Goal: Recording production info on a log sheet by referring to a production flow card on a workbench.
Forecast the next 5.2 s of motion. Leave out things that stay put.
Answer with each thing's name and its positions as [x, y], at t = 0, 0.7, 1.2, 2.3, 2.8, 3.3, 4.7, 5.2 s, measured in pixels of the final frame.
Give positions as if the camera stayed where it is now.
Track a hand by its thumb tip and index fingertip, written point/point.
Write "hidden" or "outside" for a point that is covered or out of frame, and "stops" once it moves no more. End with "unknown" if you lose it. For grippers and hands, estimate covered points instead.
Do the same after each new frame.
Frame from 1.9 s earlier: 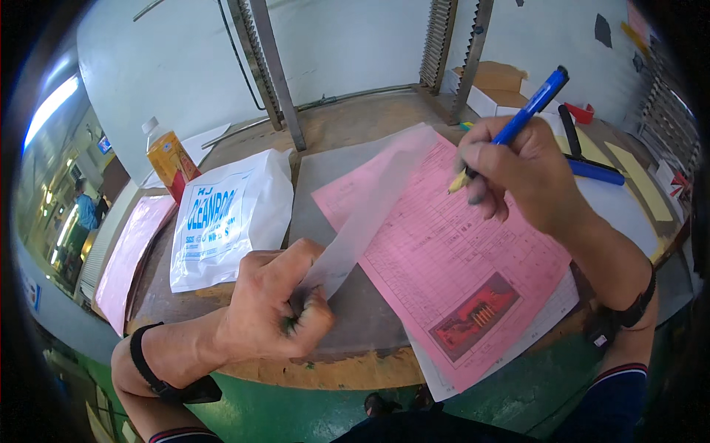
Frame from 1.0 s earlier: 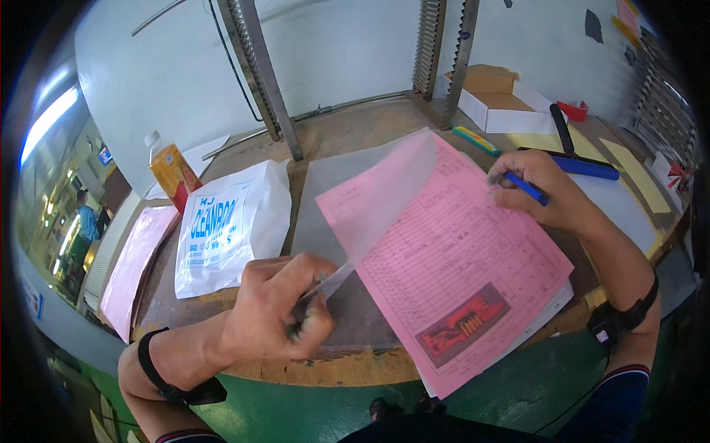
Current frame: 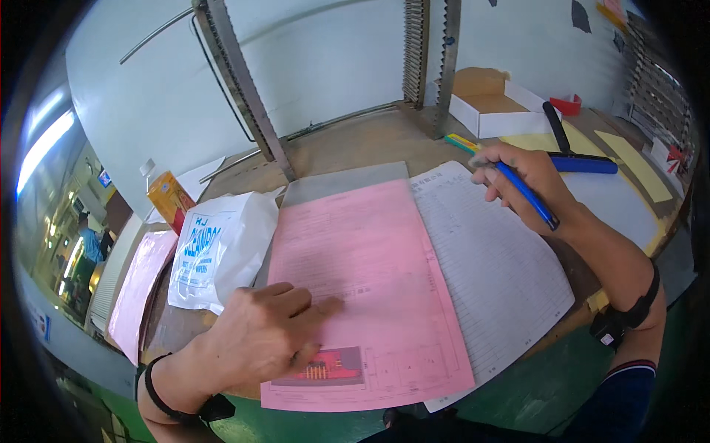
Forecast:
blue pen: [521, 190] [512, 224] [510, 229] [508, 232] [509, 232] [510, 224] [504, 289] [496, 301]
pink production flow card: [361, 297] [361, 293] [365, 293] [364, 290] [364, 290] [364, 290] [364, 290] [366, 282]
translucent plastic sheet: [353, 257] [351, 259] [348, 245] [348, 246] [348, 246] [349, 246] [328, 233] [323, 220]
left hand: [305, 342]/[329, 306] [320, 345]/[344, 304] [308, 332]/[333, 292] [307, 334]/[332, 290] [308, 334]/[333, 290] [310, 335]/[332, 290] [303, 286]/[307, 251] [307, 286]/[311, 258]
right hand: [487, 173]/[478, 164] [477, 209]/[469, 198] [478, 213]/[466, 201] [476, 214]/[464, 206] [476, 213]/[464, 205] [478, 201]/[467, 192] [478, 320]/[456, 271] [477, 339]/[448, 294]

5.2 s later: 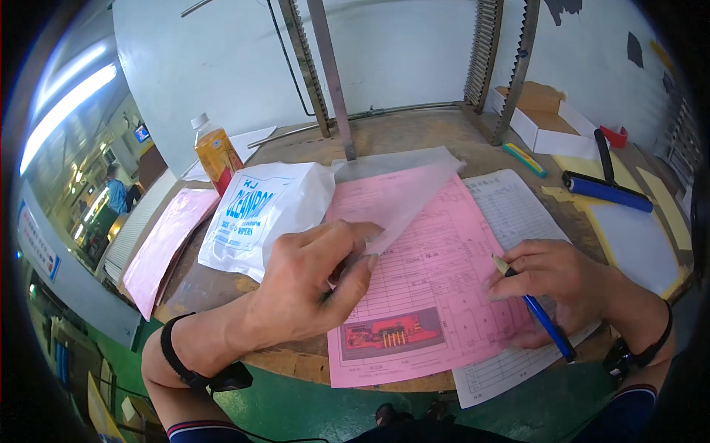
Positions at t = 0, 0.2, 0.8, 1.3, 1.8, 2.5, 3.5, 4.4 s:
blue pen: [537, 310] [538, 308] [539, 309] [543, 308] [563, 266] [557, 215] [565, 202] [573, 196]
pink production flow card: [422, 271] [416, 272] [415, 273] [422, 271] [419, 273] [408, 259] [358, 195] [352, 217]
translucent plastic sheet: [394, 203] [408, 236] [407, 236] [415, 230] [404, 215] [402, 234] [362, 180] [337, 207]
left hand: [365, 266]/[375, 239] [377, 308]/[394, 284] [376, 325]/[395, 305] [370, 316]/[394, 295] [355, 299]/[372, 273] [374, 321]/[383, 291] [312, 265]/[325, 246] [283, 262]/[297, 241]
right hand: [511, 345]/[496, 296] [515, 340]/[502, 295] [516, 343]/[506, 298] [518, 324]/[508, 293] [536, 248]/[521, 233] [553, 200]/[542, 159] [542, 193]/[537, 169] [540, 202]/[532, 191]

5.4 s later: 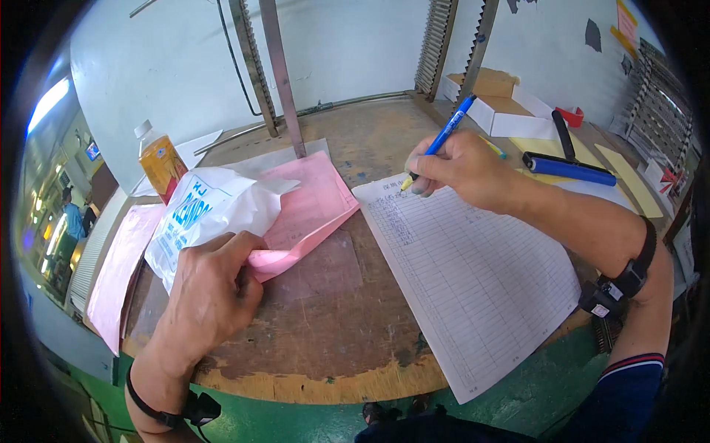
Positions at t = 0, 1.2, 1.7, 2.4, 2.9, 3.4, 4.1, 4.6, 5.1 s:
blue pen: [439, 141] [458, 183] [455, 198] [500, 187] [415, 141] [414, 149] [416, 151] [425, 149] [485, 141]
right hand: [411, 162]/[414, 173] [425, 200]/[417, 201] [430, 208]/[416, 206] [476, 191]/[460, 185] [383, 162]/[389, 180] [391, 178]/[399, 191] [390, 179]/[396, 190] [401, 173]/[407, 185] [459, 154]/[462, 167]

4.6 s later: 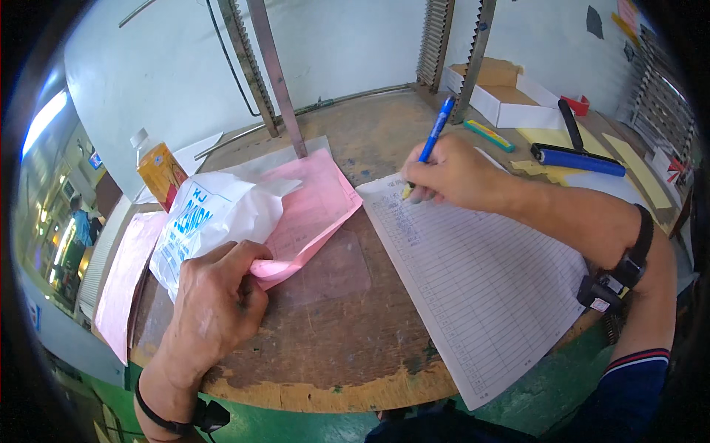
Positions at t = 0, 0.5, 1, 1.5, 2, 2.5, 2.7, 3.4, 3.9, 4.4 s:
blue pen: [429, 144] [495, 133] [497, 141] [496, 137] [493, 137] [494, 139] [498, 137] [494, 138] [524, 122] [495, 139]
right hand: [405, 170]/[411, 183] [465, 148]/[469, 162] [468, 156]/[468, 167] [469, 155]/[469, 164] [465, 156]/[466, 168] [468, 155]/[468, 166] [469, 155]/[468, 166] [468, 154]/[468, 167] [492, 126]/[487, 137] [465, 153]/[464, 164]

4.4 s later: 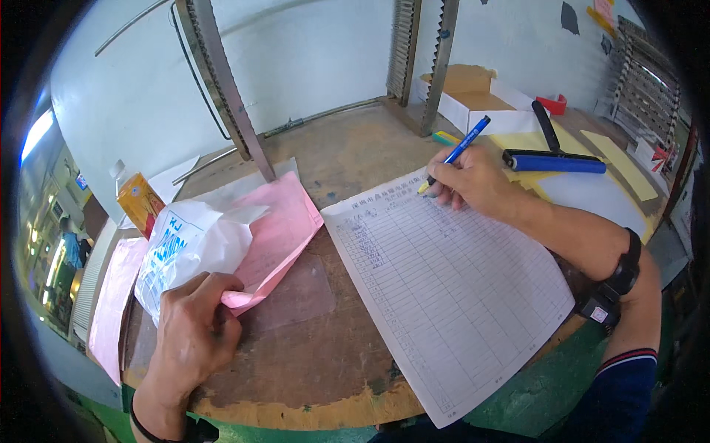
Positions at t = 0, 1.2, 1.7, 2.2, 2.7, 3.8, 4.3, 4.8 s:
blue pen: [457, 153] [460, 154] [455, 154] [457, 161] [391, 308] hidden hidden hidden
pink production flow card: [274, 237] [278, 236] [275, 237] [269, 239] [263, 314] hidden hidden hidden
left hand: [223, 311]/[232, 294] [222, 317]/[232, 293] [222, 316]/[232, 292] [228, 313]/[234, 289] [244, 383]/[228, 360] outside unknown
right hand: [431, 168]/[432, 178] [434, 169]/[436, 185] [434, 170]/[435, 185] [435, 169]/[425, 156] [529, 347]/[514, 330] outside unknown

